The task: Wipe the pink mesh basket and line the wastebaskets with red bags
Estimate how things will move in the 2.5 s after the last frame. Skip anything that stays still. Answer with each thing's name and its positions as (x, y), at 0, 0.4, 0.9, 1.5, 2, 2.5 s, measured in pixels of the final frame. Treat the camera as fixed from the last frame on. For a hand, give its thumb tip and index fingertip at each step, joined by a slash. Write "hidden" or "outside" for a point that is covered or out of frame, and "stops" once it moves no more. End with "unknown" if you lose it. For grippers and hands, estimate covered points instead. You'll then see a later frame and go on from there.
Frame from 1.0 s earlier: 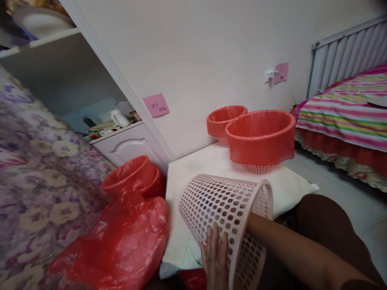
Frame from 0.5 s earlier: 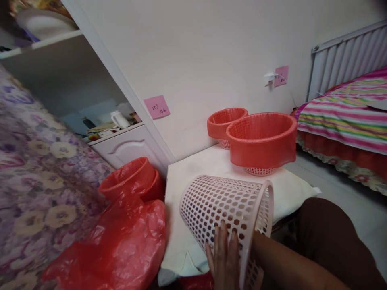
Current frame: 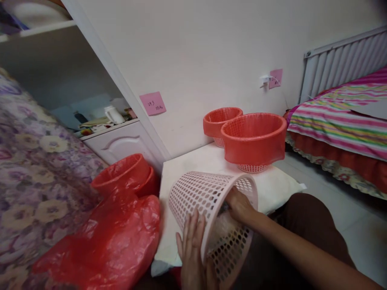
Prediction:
pink mesh basket: (213, 219) (204, 214) (203, 216) (208, 212) stops
gray-blue cleaning cloth: hidden (219, 243) (234, 200) (215, 254) (224, 215) (220, 226)
left hand: (205, 248)/(201, 220) (193, 235)/(194, 203) (193, 237)/(193, 205) (193, 252)/(192, 223) (198, 243)/(195, 216) (197, 249)/(193, 222)

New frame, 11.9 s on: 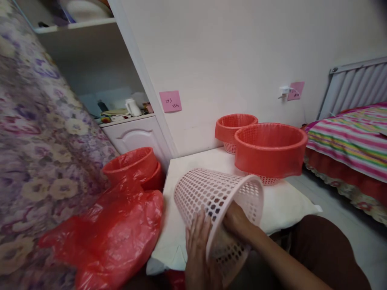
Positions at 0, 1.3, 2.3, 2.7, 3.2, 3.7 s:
pink mesh basket: (219, 213) (223, 211) (225, 211) (225, 208) (220, 208) (226, 215)
gray-blue cleaning cloth: hidden (218, 242) (260, 232) (270, 226) (262, 259) (255, 222)
left hand: (210, 252)/(207, 224) (204, 255)/(198, 232) (211, 250)/(204, 223) (211, 243)/(202, 218) (202, 237)/(188, 213) (214, 244)/(214, 216)
right hand: (225, 212)/(216, 201) (223, 251)/(212, 236) (270, 242)/(259, 225) (272, 219)/(271, 208) (262, 271)/(249, 246) (267, 236)/(253, 214)

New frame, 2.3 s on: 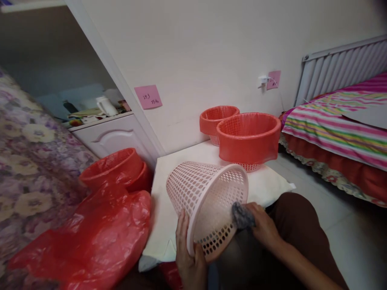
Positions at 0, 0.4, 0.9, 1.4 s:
gray-blue cleaning cloth: (242, 216) (251, 209) (243, 240) (237, 208)
left hand: (195, 240)/(186, 217) (195, 234)/(184, 212) (186, 230)/(171, 210) (196, 235)/(194, 210)
right hand: (251, 223)/(241, 210) (252, 203)/(252, 193) (243, 249)/(233, 230) (248, 218)/(235, 201)

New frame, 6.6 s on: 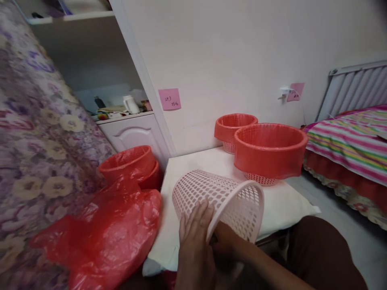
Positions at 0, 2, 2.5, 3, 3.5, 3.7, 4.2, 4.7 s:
pink mesh basket: (219, 209) (233, 210) (234, 213) (234, 211) (216, 212) (215, 212) (213, 214) (212, 211)
gray-blue cleaning cloth: hidden hidden (255, 220) (256, 258) (256, 205) (251, 234) (235, 196) hidden
left hand: (202, 240)/(214, 210) (235, 248)/(229, 219) (232, 251)/(231, 222) (214, 243)/(218, 216) (203, 239)/(204, 211) (202, 239)/(205, 211) (202, 241)/(204, 214) (204, 245)/(203, 219)

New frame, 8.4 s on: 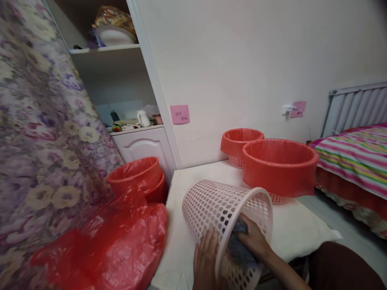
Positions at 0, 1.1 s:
right hand: (233, 233)/(230, 216) (242, 225)/(229, 214)

